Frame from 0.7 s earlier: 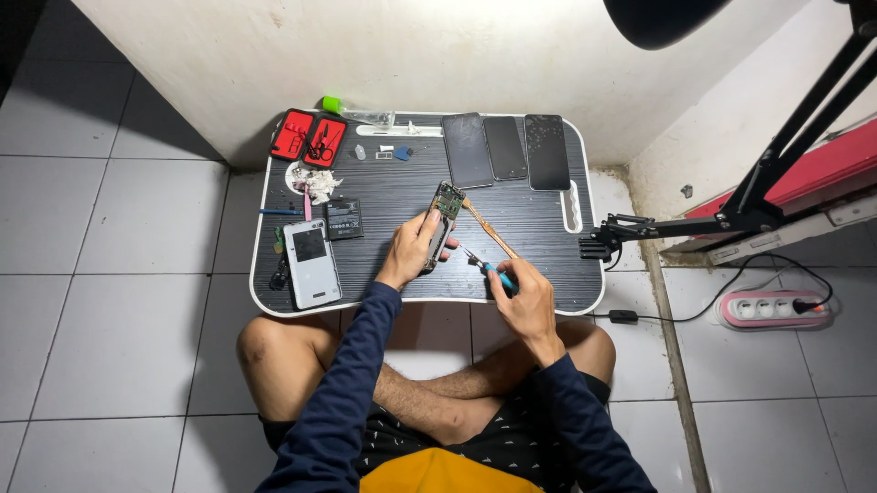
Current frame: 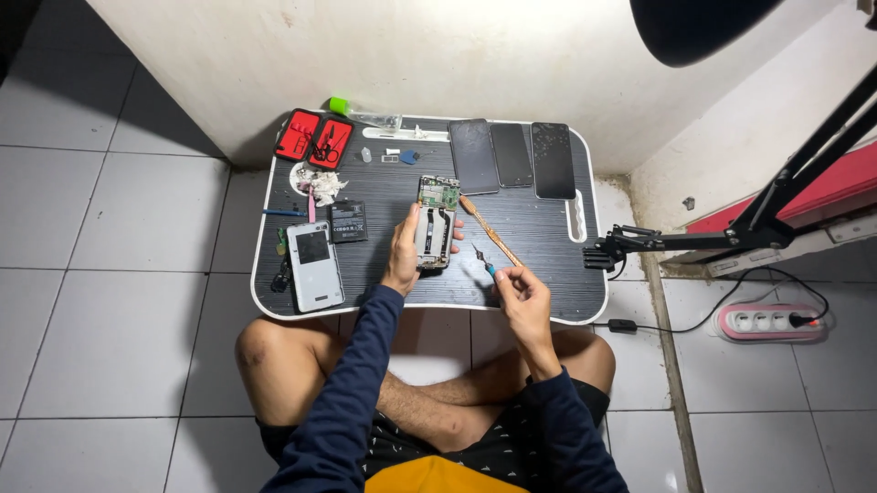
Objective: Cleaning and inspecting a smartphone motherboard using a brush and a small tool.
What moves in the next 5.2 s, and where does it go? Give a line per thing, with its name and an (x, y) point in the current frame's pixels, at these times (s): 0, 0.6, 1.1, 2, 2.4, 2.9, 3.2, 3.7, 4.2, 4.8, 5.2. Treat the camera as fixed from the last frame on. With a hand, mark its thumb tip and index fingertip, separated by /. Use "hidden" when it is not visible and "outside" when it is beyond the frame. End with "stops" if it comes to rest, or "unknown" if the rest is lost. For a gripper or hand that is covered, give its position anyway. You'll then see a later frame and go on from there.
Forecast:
small blue-handled screwdriver: (493, 271) (475, 241) (468, 234) (469, 227) (469, 226) (476, 213) (473, 211) (473, 198) stops
left hand: (416, 206)/(451, 215) (415, 218)/(440, 217) (423, 221)/(439, 220) (429, 221)/(450, 225) (428, 220)/(447, 235) (427, 214)/(459, 227) (423, 210)/(458, 225) stops
right hand: (500, 274)/(496, 277) (463, 233)/(465, 231) (456, 227)/(460, 227) (457, 220)/(459, 219) (457, 220)/(459, 220) (485, 200)/(487, 227) (462, 217)/(456, 201) (467, 182)/(473, 186) (460, 191)/(461, 188) (464, 199)/(459, 164) (454, 183)/(465, 169)

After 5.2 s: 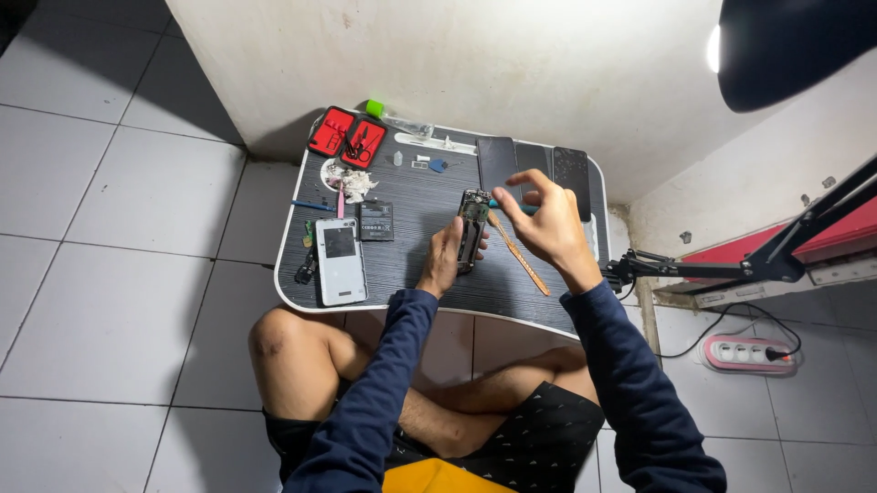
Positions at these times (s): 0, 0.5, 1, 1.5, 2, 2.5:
small blue-handled screwdriver: (513, 207) (508, 207) (511, 206) (510, 208) (511, 212) (507, 228)
right hand: (497, 194)/(506, 182) (493, 215)/(501, 190) (501, 198)/(499, 189) (502, 199)/(507, 205) (494, 210)/(508, 197) (502, 221)/(508, 223)

